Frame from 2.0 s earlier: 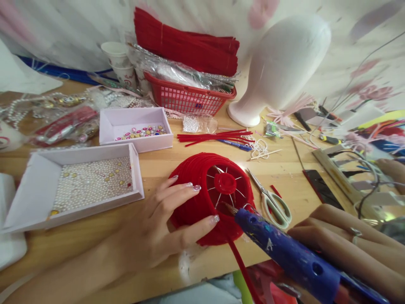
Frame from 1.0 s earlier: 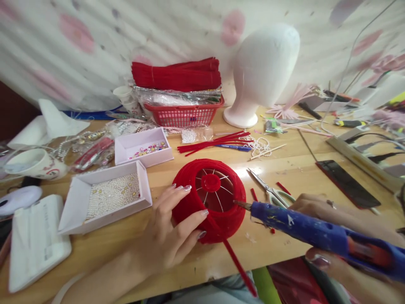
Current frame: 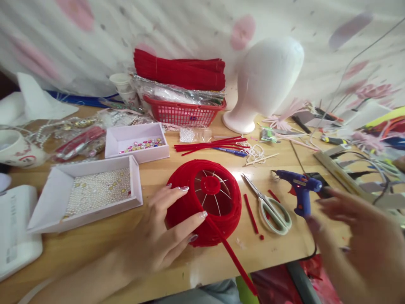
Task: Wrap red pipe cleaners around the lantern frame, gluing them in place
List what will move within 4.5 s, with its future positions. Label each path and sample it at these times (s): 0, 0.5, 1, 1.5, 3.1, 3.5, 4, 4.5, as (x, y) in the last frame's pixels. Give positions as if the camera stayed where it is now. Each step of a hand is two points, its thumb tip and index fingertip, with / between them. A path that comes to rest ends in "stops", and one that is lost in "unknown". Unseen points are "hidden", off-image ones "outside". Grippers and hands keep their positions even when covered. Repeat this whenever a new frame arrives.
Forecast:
red wrapped lantern frame: (204, 202) (197, 202) (195, 203) (197, 202) (209, 213) (209, 214) (211, 217) (214, 219)
long red pipe cleaner: (230, 252) (214, 217) (208, 208) (208, 209) (252, 227) (252, 228) (248, 226) (248, 225)
left hand: (183, 224)/(201, 215) (183, 228)/(200, 214) (182, 220)/(193, 197) (178, 216)/(195, 204) (211, 225)/(215, 207) (208, 224)/(215, 209) (205, 224)/(216, 210) (205, 225)/(219, 211)

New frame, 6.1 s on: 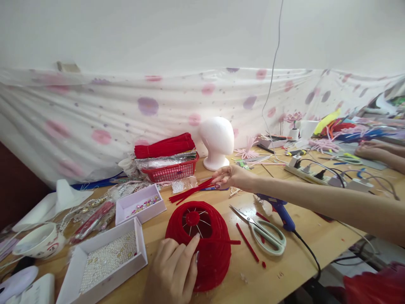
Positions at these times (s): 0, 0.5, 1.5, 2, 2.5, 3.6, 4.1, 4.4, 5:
red wrapped lantern frame: (199, 242) (199, 241) (195, 236) (193, 234) (192, 234) (189, 236) stops
long red pipe cleaner: (221, 241) (222, 241) (222, 240) (221, 241) (219, 240) (204, 239) stops
left hand: (191, 253)/(200, 236) (190, 253)/(199, 235) (192, 254)/(200, 235) (192, 256)/(199, 236) (185, 260)/(191, 258) (187, 263)/(193, 244) (183, 260)/(193, 243) stops
right hand: (211, 178)/(208, 178) (216, 165)/(211, 173) (252, 180)/(244, 184) (287, 204)/(295, 199) (233, 253)/(220, 234) (213, 232)/(203, 238) (210, 232)/(201, 238) stops

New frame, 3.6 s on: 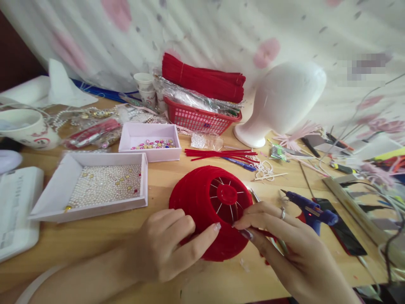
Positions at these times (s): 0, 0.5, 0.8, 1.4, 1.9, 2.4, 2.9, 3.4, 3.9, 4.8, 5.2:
blue hot glue gun: (311, 211) (311, 211) (311, 211) (311, 211) (311, 211) (311, 211) (364, 244) hidden hidden (320, 262) (322, 231)
long red pipe cleaner: (233, 228) (232, 228) (233, 228) (232, 228) (250, 239) (259, 252) (258, 252) (259, 256) (258, 255) (262, 252) (261, 253)
left hand: (198, 237)/(215, 224) (196, 234)/(217, 226) (196, 234)/(219, 227) (196, 239)/(218, 227) (199, 238)/(224, 226) (195, 236)/(223, 228) (193, 237)/(222, 228) (189, 234)/(219, 230) (191, 234)/(221, 228) stops
right hand: (249, 227)/(237, 229) (248, 227)/(237, 231) (249, 226)/(237, 229) (248, 225)/(237, 229) (262, 250)/(260, 247) (298, 211)/(309, 213) (341, 229)/(318, 226) unknown

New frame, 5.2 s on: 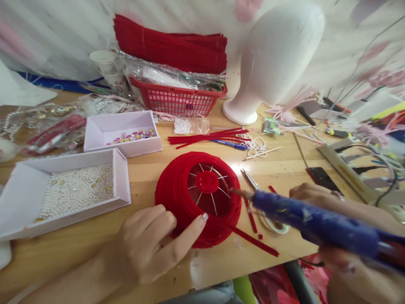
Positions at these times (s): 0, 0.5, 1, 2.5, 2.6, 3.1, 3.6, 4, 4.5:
blue hot glue gun: (313, 201) (317, 181) (316, 187) stops
red wrapped lantern frame: (198, 198) (198, 201) (193, 205) (209, 195) (209, 194) (214, 198) (213, 200) (213, 200) (217, 201)
long red pipe cleaner: (247, 237) (245, 236) (245, 236) (230, 197) (229, 197) (235, 200) (233, 203) hidden hidden
left hand: (175, 226)/(204, 218) (176, 230)/(205, 221) (178, 230)/(204, 218) (175, 200)/(182, 189) (188, 210)/(193, 206) (231, 216)/(235, 206) (230, 220)/(231, 210) (228, 209)/(234, 202) (138, 191)/(147, 194)

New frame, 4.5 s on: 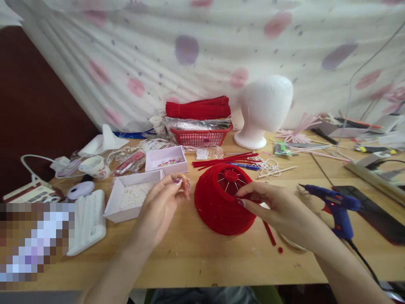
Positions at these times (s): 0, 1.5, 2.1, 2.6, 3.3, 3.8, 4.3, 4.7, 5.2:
red wrapped lantern frame: (226, 198) (230, 196) (231, 198) (231, 195) (232, 203) (235, 198) (232, 201) (234, 197) (230, 197)
left hand: (182, 180)/(186, 181) (216, 178)/(221, 179) (242, 160)/(235, 176) (204, 137)/(177, 172) (288, 187)/(270, 191) (287, 163)/(257, 162) (282, 179)/(262, 174) (207, 117)/(191, 121) (194, 133)/(193, 129)
right hand: (240, 198)/(235, 198) (255, 201)/(239, 203) (256, 201)/(240, 202) (258, 202)/(241, 204) (256, 201)/(238, 200) (255, 200)/(238, 202) (250, 201)/(236, 202) (254, 203)/(239, 204) (262, 202)/(236, 200)

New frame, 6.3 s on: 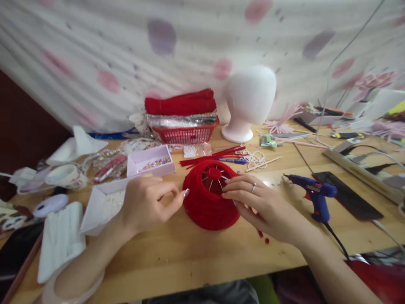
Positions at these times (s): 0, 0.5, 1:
red wrapped lantern frame: (212, 194) (210, 192) (207, 209)
left hand: (183, 190)/(178, 198) (171, 227)/(190, 212) (196, 233)/(201, 221)
right hand: (235, 202)/(222, 201) (237, 201)/(221, 199) (238, 232)/(221, 227)

